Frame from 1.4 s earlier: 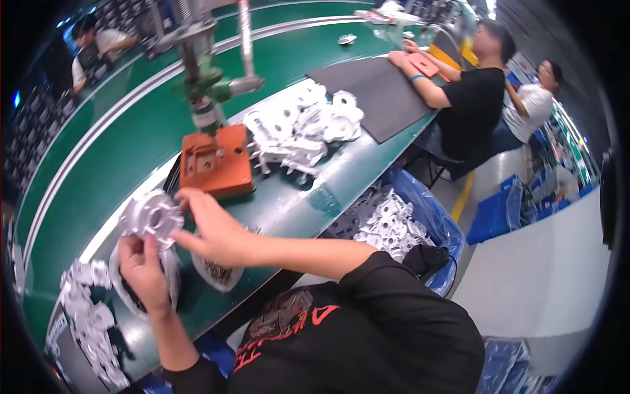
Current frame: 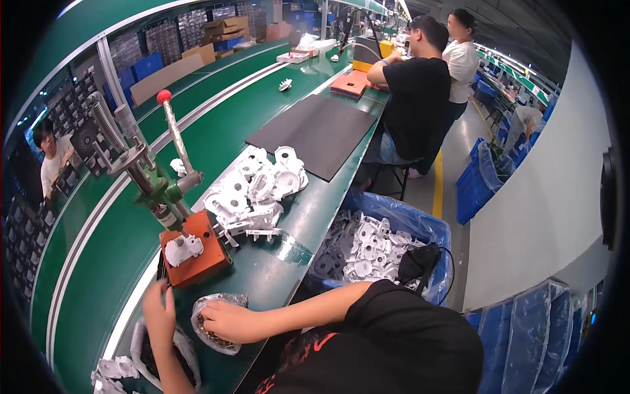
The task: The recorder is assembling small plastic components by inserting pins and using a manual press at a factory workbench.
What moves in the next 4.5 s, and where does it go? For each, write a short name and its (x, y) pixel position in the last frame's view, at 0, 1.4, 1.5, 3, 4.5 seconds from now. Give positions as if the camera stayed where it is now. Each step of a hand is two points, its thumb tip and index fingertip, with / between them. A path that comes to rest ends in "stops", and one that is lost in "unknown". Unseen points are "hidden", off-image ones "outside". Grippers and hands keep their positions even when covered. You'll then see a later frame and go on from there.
left hand: (168, 292)/(164, 283) (158, 349)/(153, 350) (158, 349)/(154, 349) (164, 354)/(160, 351) (168, 356)/(164, 353)

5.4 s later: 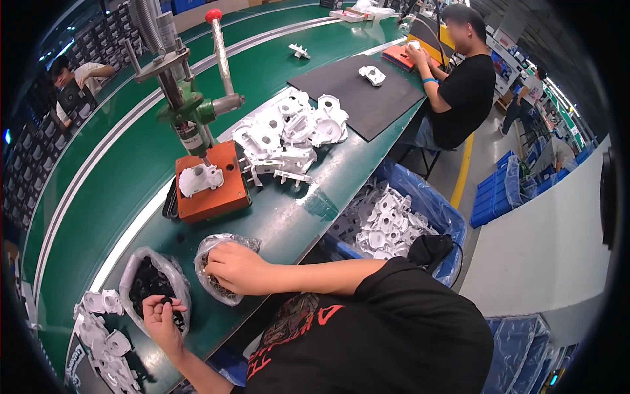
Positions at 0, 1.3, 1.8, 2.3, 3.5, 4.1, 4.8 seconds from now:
small black plastic disc: (165, 300) (166, 301) (167, 298) hidden (210, 169) stops
metal pin: hidden hidden hidden (207, 266) (264, 212) (255, 216) (217, 160)
left hand: (165, 301)/(159, 295) (164, 299)/(161, 295) (165, 299)/(161, 294) (158, 277)/(156, 271) (205, 166)/(208, 161) (203, 160)/(204, 154) (226, 206)/(204, 180)
right hand: (218, 277)/(211, 271) (217, 276)/(210, 272) (218, 275)/(211, 272) (218, 265)/(213, 262) (269, 210)/(265, 207) (260, 213)/(255, 211) (217, 158)/(215, 153)

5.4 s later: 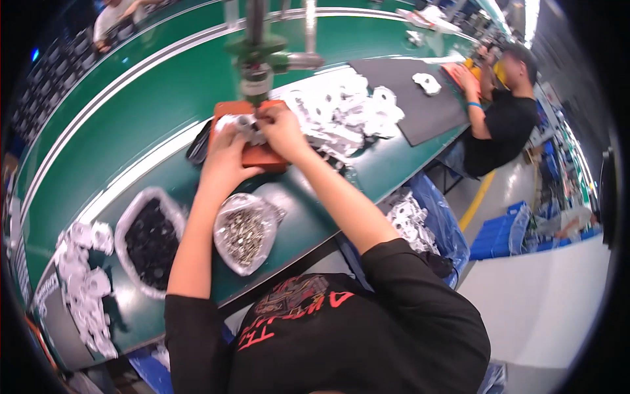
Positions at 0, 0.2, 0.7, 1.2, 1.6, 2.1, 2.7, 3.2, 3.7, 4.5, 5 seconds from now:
press lever with red knob: (310, 22) (310, 22) (310, 22) (310, 22) (310, 22) (312, 21) (326, 113) (304, 12) stops
left hand: (256, 169)/(243, 131) (255, 170)/(241, 127) (255, 170)/(241, 130) (256, 168)/(241, 126) (261, 168)/(250, 133) (258, 169)/(247, 137) (261, 168)/(252, 135) (258, 164)/(249, 132) (257, 172)/(248, 138) (259, 174)/(248, 134) (253, 142)/(237, 122)
right hand: (259, 122)/(258, 115) (254, 123)/(256, 116) (258, 126)/(260, 119) (261, 133)/(257, 126) (335, 84)/(329, 85) outside (316, 224)/(328, 205) outside (561, 243)/(561, 232) (568, 263)/(565, 250) (512, 151)/(516, 111)

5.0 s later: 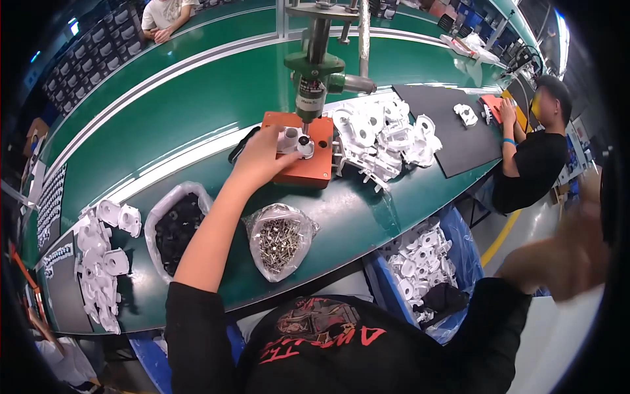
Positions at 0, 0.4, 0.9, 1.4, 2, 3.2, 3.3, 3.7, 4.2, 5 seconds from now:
white plastic housing assembly: (292, 141) (297, 140) (282, 126) (397, 94) stops
white plastic bracket with posts: (375, 174) (375, 174) (378, 177) (380, 172) (416, 152) (366, 185) (351, 192) (283, 240) (274, 251) (298, 234)
white plastic cover: (115, 262) (115, 262) (115, 262) (115, 262) (114, 262) (95, 248) (97, 247) (303, 294) (262, 283) (295, 255)
left hand: (298, 155)/(284, 133) (288, 140)/(288, 123) (275, 121)/(263, 106) (183, 133)/(177, 128) (119, 256)/(101, 258) (89, 253)/(91, 250) (88, 250)/(93, 240) (245, 257)/(260, 234) (257, 260)/(256, 232) (277, 238)/(282, 216)
right hand: (538, 197)/(545, 160) (384, 187)/(400, 164) (371, 190)/(402, 164) (382, 183)/(397, 168) (418, 164)/(419, 159) (384, 209)/(378, 162) (365, 225)/(360, 165) (300, 273)/(296, 209) (283, 289)/(286, 214) (293, 274)/(306, 205)

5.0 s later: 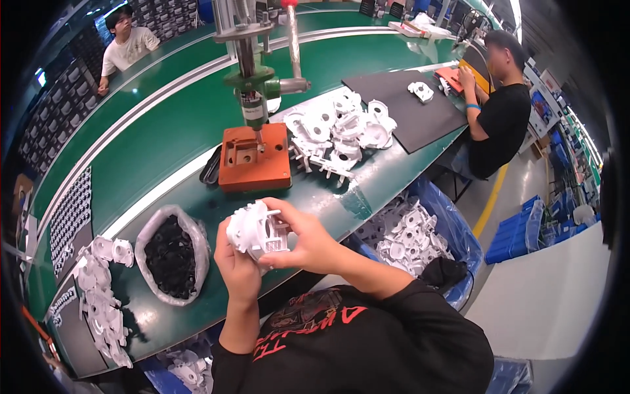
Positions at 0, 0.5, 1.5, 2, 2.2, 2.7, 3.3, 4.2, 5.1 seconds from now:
white plastic bracket with posts: (266, 230) (261, 235) (273, 203) (269, 198) (270, 202) (241, 166) (251, 151) (243, 154) (243, 154)
white plastic cover: (241, 231) (239, 233) (251, 197) (257, 183) (258, 185) (238, 169) (247, 153) (235, 155) (235, 155)
metal pin: hidden hidden hidden hidden hidden hidden hidden (274, 198) (287, 216)
left hand: (241, 233)/(244, 214) (236, 238)/(238, 221) (257, 237)/(247, 213) (250, 222)/(252, 218) (253, 219)/(257, 212) (228, 187)/(222, 180) (245, 162)/(244, 157) (176, 252)/(169, 239) (157, 234)/(155, 233)
right hand: (261, 262)/(261, 200) (254, 263)/(257, 209) (262, 227)/(270, 176) (282, 205)/(276, 194) (284, 209)/(281, 201) (253, 237)/(248, 223) (254, 243)/(248, 237) (276, 209)/(272, 205) (290, 217)/(288, 215)

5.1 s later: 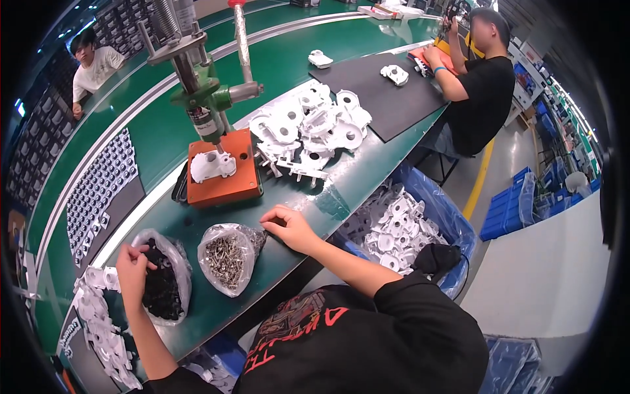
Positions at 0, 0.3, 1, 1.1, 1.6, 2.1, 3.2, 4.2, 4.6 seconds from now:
press lever with red knob: (242, 42) (242, 42) (242, 42) (242, 42) (242, 42) (242, 42) (242, 42) (242, 42) (227, 49)
small black plastic disc: (141, 250) (149, 225) (192, 188) (198, 183) (227, 161) stops
metal pin: (262, 224) (262, 225) (263, 227) (263, 227) (263, 227) (265, 188) (221, 157) (212, 171) (212, 171)
left hand: (141, 255)/(139, 254) (148, 222)/(145, 221) (207, 136)/(207, 136) (213, 139)/(212, 141) (221, 154)/(221, 152) (227, 180)/(210, 166) (232, 202)/(215, 174) (226, 211)/(208, 183) (221, 214)/(200, 188)
right hand: (264, 224)/(262, 222) (264, 226)/(262, 224) (267, 228)/(265, 225) (267, 228)/(265, 225) (267, 228)/(265, 225) (265, 192)/(264, 183) (225, 157)/(228, 151) (257, 11)/(259, 6) outside

